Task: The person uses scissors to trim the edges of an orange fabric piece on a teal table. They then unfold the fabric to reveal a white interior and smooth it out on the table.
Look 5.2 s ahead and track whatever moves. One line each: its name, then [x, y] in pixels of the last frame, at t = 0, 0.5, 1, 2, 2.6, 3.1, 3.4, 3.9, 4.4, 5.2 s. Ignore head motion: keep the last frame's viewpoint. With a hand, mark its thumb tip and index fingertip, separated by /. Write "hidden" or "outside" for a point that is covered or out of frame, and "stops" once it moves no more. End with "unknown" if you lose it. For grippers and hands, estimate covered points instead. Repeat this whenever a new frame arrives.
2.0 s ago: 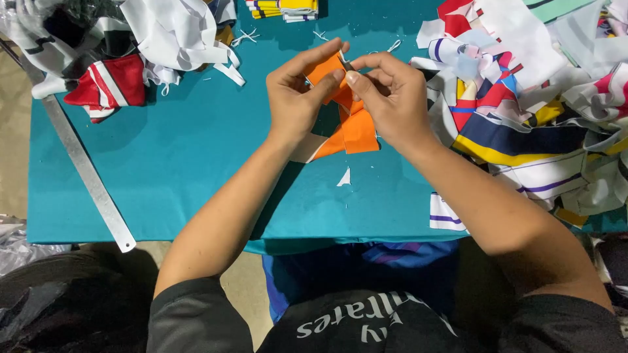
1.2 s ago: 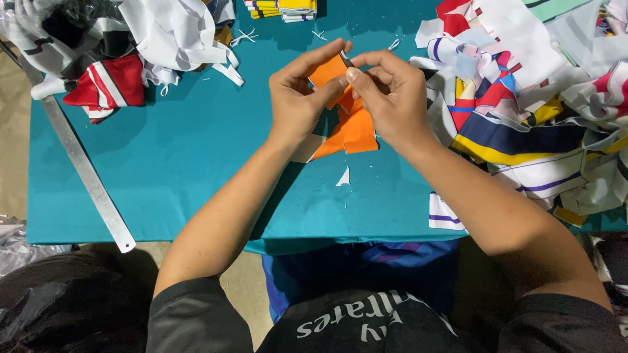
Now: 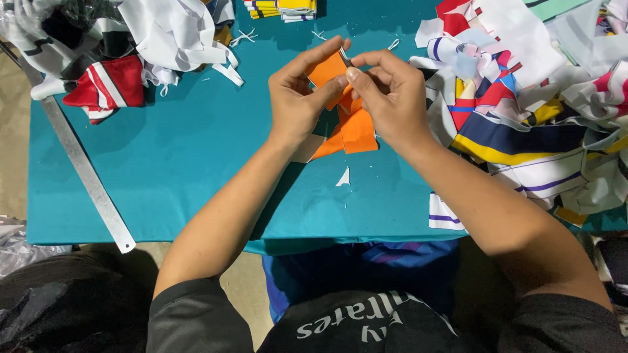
red and green thread snips: [349, 65] [346, 66] [351, 65] [379, 60] [421, 69] [361, 91] [358, 89] [363, 92] [366, 95] [358, 90]
left hand: [346, 76]/[338, 43] [336, 69]/[334, 42] [346, 78]/[338, 41] [317, 56]/[326, 39] [309, 53]/[318, 39] [321, 58]/[322, 39] [330, 64]/[326, 39] [343, 73]/[338, 42] [348, 79]/[339, 41] [336, 68]/[332, 40]
right hand: [350, 72]/[349, 65] [347, 74]/[345, 67] [349, 72]/[348, 64] [373, 57]/[368, 51] [442, 32]/[433, 28] [359, 69]/[350, 78] [352, 73]/[347, 86] [354, 70]/[347, 81] [354, 73]/[349, 80] [351, 75]/[341, 67]

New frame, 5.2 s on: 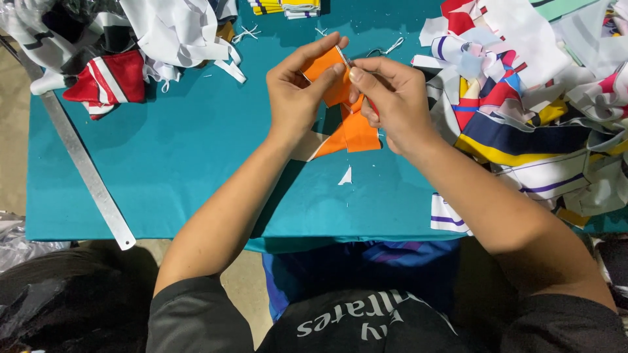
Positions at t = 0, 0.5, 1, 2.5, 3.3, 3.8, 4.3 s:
orange and white fabric strip: [348, 109] [347, 109] [345, 112] [351, 110] [348, 95] [350, 93] [279, 135]
red and green thread snips: [362, 88] [349, 70] [350, 68] [399, 72] stops
left hand: [339, 65]/[336, 38] [342, 67]/[337, 39] [345, 71]/[340, 40] [371, 111]/[377, 84] [393, 122]/[392, 81] [390, 126]/[390, 88] [387, 122]/[382, 85]
right hand: [355, 73]/[344, 65] [348, 78]/[346, 64] [350, 77]/[349, 63] [371, 50]/[379, 19] [331, 103]/[325, 71] [338, 85]/[342, 54] [299, 38]/[331, 71]

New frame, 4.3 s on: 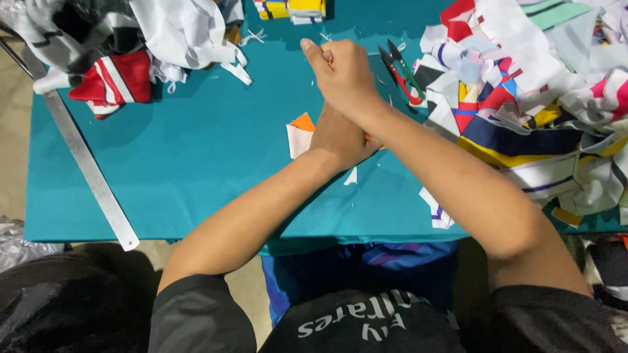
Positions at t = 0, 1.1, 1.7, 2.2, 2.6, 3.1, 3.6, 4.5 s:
orange and white fabric strip: [304, 127] [311, 133] [307, 134] [321, 135] [321, 135] [321, 135] [321, 135] [354, 134]
left hand: [388, 125]/[383, 89] [383, 114]/[384, 81] [372, 113]/[356, 72] [359, 109]/[354, 76] [381, 111]/[370, 97] [392, 139]/[391, 134] [378, 125]/[388, 122] [353, 90]/[362, 93]
right hand: [304, 43]/[334, 75] [318, 50]/[311, 58] [296, 30]/[308, 64] [312, 29]/[319, 53] [316, 16]/[324, 51] [326, 46]/[363, 77] [354, 29]/[381, 60] [474, 77]/[504, 66]

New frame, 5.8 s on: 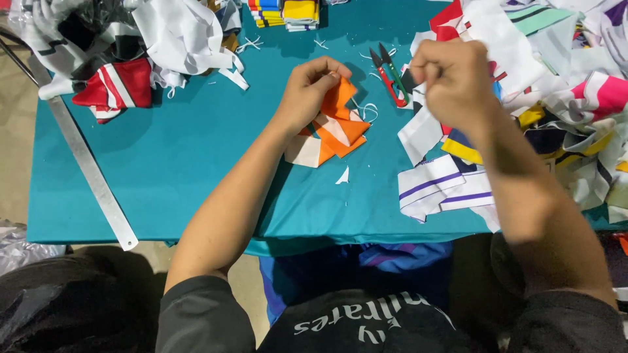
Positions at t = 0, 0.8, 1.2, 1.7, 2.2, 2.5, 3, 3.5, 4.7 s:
orange and white fabric strip: [333, 123] [338, 123] [338, 125] [354, 143] [343, 128] [334, 123] [328, 117] [332, 113] [335, 113]
red and green thread snips: [391, 76] [387, 70] [387, 75] [404, 52] [387, 77] [361, 95] [362, 98] [353, 92] [348, 80]
left hand: [335, 72]/[349, 78] [337, 86]/[363, 80] [335, 81]/[364, 86] [359, 119]/[381, 125] [354, 93]/[371, 84] [330, 80]/[347, 73] [320, 63]/[331, 53] [334, 74]/[335, 53] [338, 76]/[337, 58]
right hand: [437, 72]/[419, 85] [372, 86]/[396, 61] [380, 89]/[395, 69] [401, 56]/[390, 47] [382, 54]/[363, 46] [355, 74]/[347, 90] [356, 79]/[344, 80] [347, 83]/[341, 81] [348, 87]/[345, 74]

